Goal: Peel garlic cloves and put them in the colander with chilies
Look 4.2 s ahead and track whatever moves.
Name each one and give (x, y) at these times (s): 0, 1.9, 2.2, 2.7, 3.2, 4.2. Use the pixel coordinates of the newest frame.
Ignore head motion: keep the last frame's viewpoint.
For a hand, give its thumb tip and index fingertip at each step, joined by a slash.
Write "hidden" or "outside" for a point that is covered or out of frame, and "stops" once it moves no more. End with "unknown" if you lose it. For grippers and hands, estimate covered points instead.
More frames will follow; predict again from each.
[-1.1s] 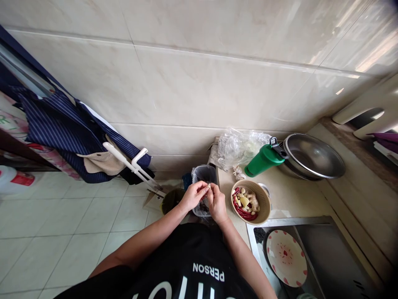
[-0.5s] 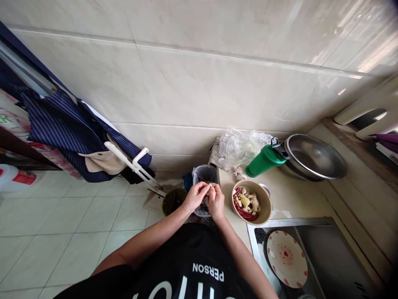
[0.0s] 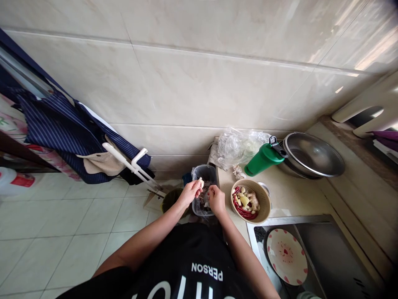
garlic clove: (201, 183) (208, 188) (210, 188) (204, 183) (209, 190) (208, 187)
left hand: (202, 181)/(203, 188) (211, 185)/(207, 197) (209, 189)/(208, 195) (206, 187)/(205, 191) (206, 189)/(201, 198) (208, 187)/(205, 197)
right hand: (209, 189)/(207, 191) (217, 180)/(209, 188) (214, 182)/(209, 186) (214, 183)/(214, 187) (214, 184)/(213, 185) (209, 185)/(208, 182)

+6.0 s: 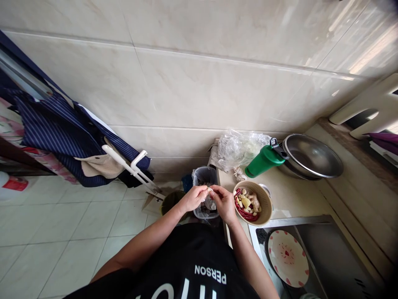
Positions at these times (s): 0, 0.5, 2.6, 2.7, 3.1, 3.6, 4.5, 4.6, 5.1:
garlic clove: (209, 189) (215, 187) (213, 188) (216, 185) (223, 185) (217, 187) (213, 190) (213, 190) (207, 182)

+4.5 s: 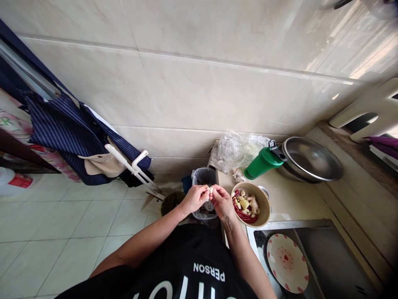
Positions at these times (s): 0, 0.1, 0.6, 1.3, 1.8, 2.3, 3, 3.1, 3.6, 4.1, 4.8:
garlic clove: (211, 190) (211, 190) (205, 183) (207, 186) (208, 188) (209, 189) (209, 189) (207, 187) (213, 186) (210, 193) (209, 190)
left hand: (210, 190)/(207, 198) (210, 189)/(207, 198) (204, 185)/(201, 191) (208, 190)/(208, 186) (209, 186)/(208, 193) (208, 185)/(208, 196) (207, 184)/(205, 196) (207, 184)/(205, 196) (206, 185)/(203, 197) (205, 188)/(207, 191) (209, 190)/(205, 190)
right hand: (214, 190)/(213, 188) (214, 189)/(212, 188) (218, 187)/(216, 185) (205, 192)/(206, 191) (209, 190)/(208, 189) (213, 186)/(210, 192) (212, 186)/(211, 189) (210, 187)/(210, 189) (216, 185)/(214, 187) (215, 189)/(214, 189) (212, 192)/(208, 188)

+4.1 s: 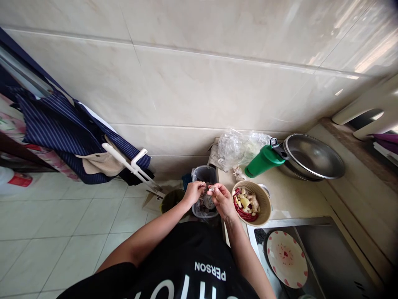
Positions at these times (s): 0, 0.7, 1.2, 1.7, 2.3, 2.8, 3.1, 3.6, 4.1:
garlic clove: (210, 192) (209, 189) (207, 190) (213, 188) (216, 186) (213, 186) (216, 186) (215, 186) (214, 190)
left hand: (205, 187)/(207, 190) (209, 190)/(205, 189) (204, 193)/(202, 191) (204, 194)/(202, 191) (208, 185)/(208, 187) (214, 189)/(210, 190) (211, 187)/(208, 188) (209, 186)/(208, 186) (212, 189)/(209, 187)
right hand: (215, 188)/(215, 188) (212, 191)/(208, 188) (209, 193)/(205, 189) (217, 188)/(213, 185) (220, 187)/(218, 183) (217, 188)/(217, 185) (219, 188)/(220, 184) (218, 189)/(218, 186) (216, 191)/(213, 188)

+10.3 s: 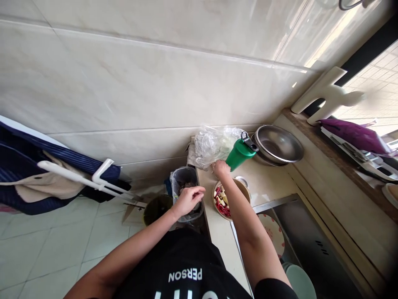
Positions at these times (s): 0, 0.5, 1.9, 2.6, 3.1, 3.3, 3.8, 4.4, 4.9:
unpeeled garlic piece with stem: (215, 167) (193, 188) (191, 202) (183, 193) (188, 195) (189, 193) (189, 195) stops
left hand: (203, 194)/(207, 192) (190, 184)/(191, 188) (180, 188)/(179, 203) (184, 187)/(182, 193) (184, 187)/(182, 191) (188, 189)/(186, 192) (188, 187)/(188, 201) (178, 183)/(180, 190) (185, 193)/(182, 205)
right hand: (215, 168)/(216, 166) (191, 191)/(190, 189) (188, 194)/(189, 196) (182, 196)/(185, 192) (188, 193)/(189, 192) (188, 193)/(190, 192) (190, 192)/(190, 196) (189, 194)/(190, 194) (188, 195)/(186, 194)

